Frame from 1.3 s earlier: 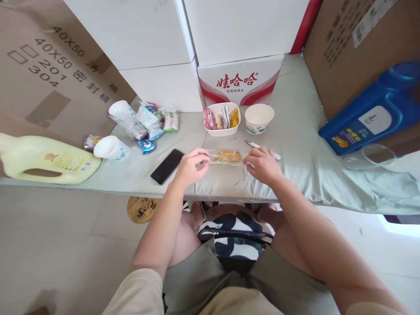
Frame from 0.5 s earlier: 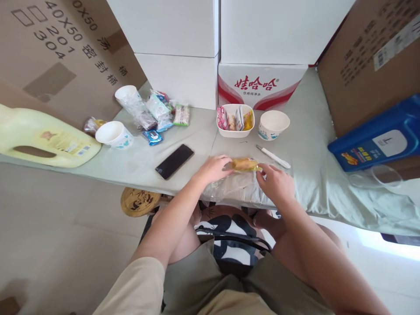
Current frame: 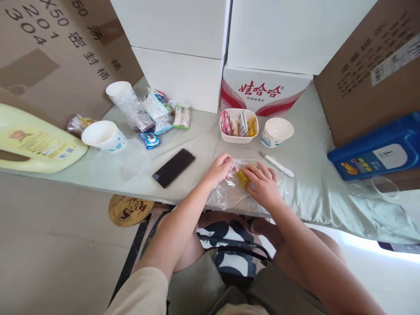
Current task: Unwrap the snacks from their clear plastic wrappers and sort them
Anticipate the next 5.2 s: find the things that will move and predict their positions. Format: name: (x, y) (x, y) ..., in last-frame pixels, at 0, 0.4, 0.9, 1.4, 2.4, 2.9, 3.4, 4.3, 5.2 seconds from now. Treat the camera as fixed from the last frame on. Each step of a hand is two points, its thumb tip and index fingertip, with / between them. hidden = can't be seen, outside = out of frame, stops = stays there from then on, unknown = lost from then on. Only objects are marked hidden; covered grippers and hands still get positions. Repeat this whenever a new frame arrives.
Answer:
yellow snack packet: (245, 176) (267, 167) (229, 100) (233, 111) (240, 113) stops
clear plastic wrapper: (241, 190) (238, 184) (236, 181) (236, 178) (229, 173) (244, 170) (252, 174) (256, 173) (253, 167)
left hand: (232, 158)/(233, 164) (219, 153)/(221, 159) (223, 153)/(225, 158) (222, 153)/(224, 158) (206, 142)/(206, 137) (227, 184)/(233, 189) (230, 192)/(235, 198) (228, 165)/(222, 164) (222, 156)/(218, 158)
right hand: (249, 182)/(241, 171) (267, 176)/(263, 161) (235, 98)/(226, 95) (231, 112)/(229, 107) (251, 199)/(243, 186) (264, 196)/(254, 188) (273, 171)/(273, 158) (288, 182)/(286, 183) (288, 169)/(284, 175)

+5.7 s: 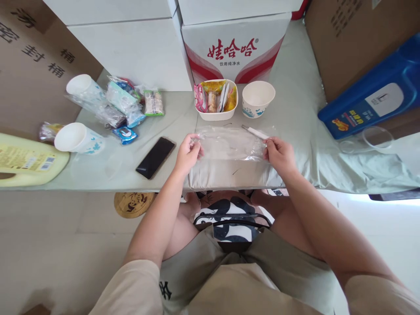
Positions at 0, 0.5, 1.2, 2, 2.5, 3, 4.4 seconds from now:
clear plastic wrapper: (231, 144) (230, 148) (232, 172) (231, 153) (231, 158) (228, 151) (238, 139)
left hand: (201, 144)/(200, 138) (201, 148)/(199, 136) (215, 155)/(223, 139) (226, 148)/(225, 141) (217, 145)/(216, 147) (220, 146)/(215, 133) (231, 148)/(226, 139)
right hand: (264, 140)/(261, 145) (262, 143)/(263, 135) (239, 165)/(237, 152) (240, 146)/(237, 141) (247, 146)/(251, 150) (238, 149)/(248, 130) (245, 145)/(248, 148)

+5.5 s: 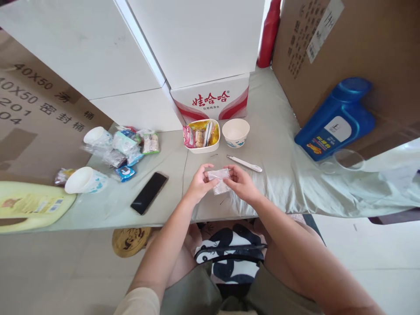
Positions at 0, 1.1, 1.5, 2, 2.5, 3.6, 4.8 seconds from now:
clear plastic wrapper: (219, 179) (236, 136) stops
green-edged biscuit stick packet: (151, 143) (151, 143) (147, 140) (178, 163) (181, 162) (215, 184) (184, 169)
clear plastic wrapper: (151, 143) (151, 143) (147, 140) (178, 163) (181, 162) (215, 186) (184, 169)
white utility knife: (245, 164) (245, 164) (245, 164) (245, 164) (245, 164) (245, 164) (221, 178)
left hand: (219, 178)/(211, 172) (166, 119)/(166, 119) (160, 154)/(158, 146) (179, 168)/(176, 153) (184, 162)/(184, 153) (212, 191)/(207, 168) (188, 168)/(174, 163)
right hand: (223, 179)/(223, 169) (229, 172)/(228, 174) (217, 179)/(218, 180) (216, 182)/(217, 183) (218, 181)/(218, 182) (216, 179)/(215, 169) (228, 179)/(225, 180)

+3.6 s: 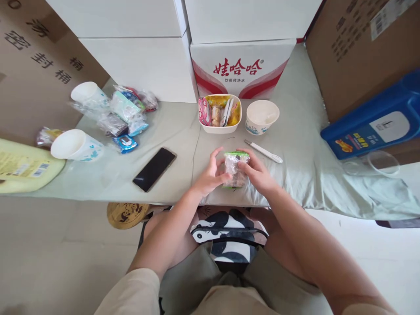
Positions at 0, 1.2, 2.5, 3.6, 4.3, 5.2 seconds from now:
green-edged biscuit stick packet: (235, 168) (198, 147) (228, 163) (231, 175) (219, 165) (233, 101)
clear plastic wrapper: (235, 170) (197, 147) (228, 168) (225, 193) (212, 191) (217, 164)
white utility knife: (264, 152) (241, 162) (262, 155) stops
left hand: (234, 175)/(226, 149) (203, 146)/(186, 139) (207, 162)/(209, 160) (222, 180)/(226, 168) (201, 170)/(206, 166) (198, 155)/(200, 160)
right hand: (237, 162)/(234, 152) (246, 165)/(240, 165) (250, 167)/(251, 148) (254, 180)/(251, 180) (229, 172)/(224, 170) (237, 98)/(238, 101)

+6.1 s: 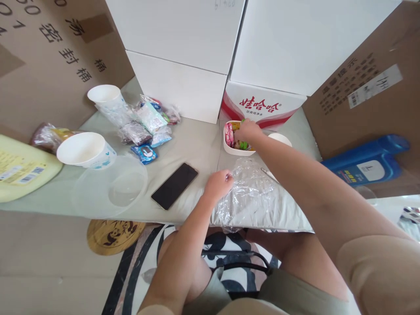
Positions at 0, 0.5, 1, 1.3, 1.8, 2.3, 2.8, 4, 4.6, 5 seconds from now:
clear plastic wrapper: (244, 192) (244, 192) (245, 192) (246, 192) (244, 187) (262, 183) (268, 192) (256, 202) (265, 198) (257, 191)
left hand: (229, 179)/(232, 181) (229, 177)/(232, 181) (229, 177)/(231, 182) (231, 176)/(232, 180) (241, 195)/(243, 183) (235, 195)/(233, 198) (240, 184)/(230, 180) (230, 181)/(236, 170) (253, 179)/(247, 165) (258, 177)/(256, 175)

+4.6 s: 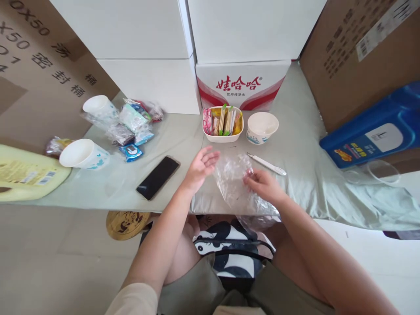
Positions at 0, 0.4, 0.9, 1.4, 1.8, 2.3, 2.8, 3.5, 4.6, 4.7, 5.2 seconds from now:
clear plastic wrapper: (241, 186) (234, 179) (241, 174) (238, 174) (243, 166) (244, 170) (239, 154) (249, 117) (264, 129) stops
left hand: (219, 167)/(219, 154) (234, 165)/(236, 163) (227, 165)/(226, 165) (230, 164)/(224, 166) (236, 169)/(236, 161) (229, 160)/(227, 162) (223, 159)/(219, 152) (247, 126)/(247, 122) unknown
right hand: (242, 179)/(244, 182) (242, 167)/(242, 165) (260, 164)/(258, 169) (249, 167)/(253, 155) (253, 163)/(255, 152) (265, 159)/(259, 164) (250, 163)/(252, 164) (254, 158)/(250, 157) (256, 151)/(251, 149) (254, 153)/(249, 151) (240, 173)/(237, 169)

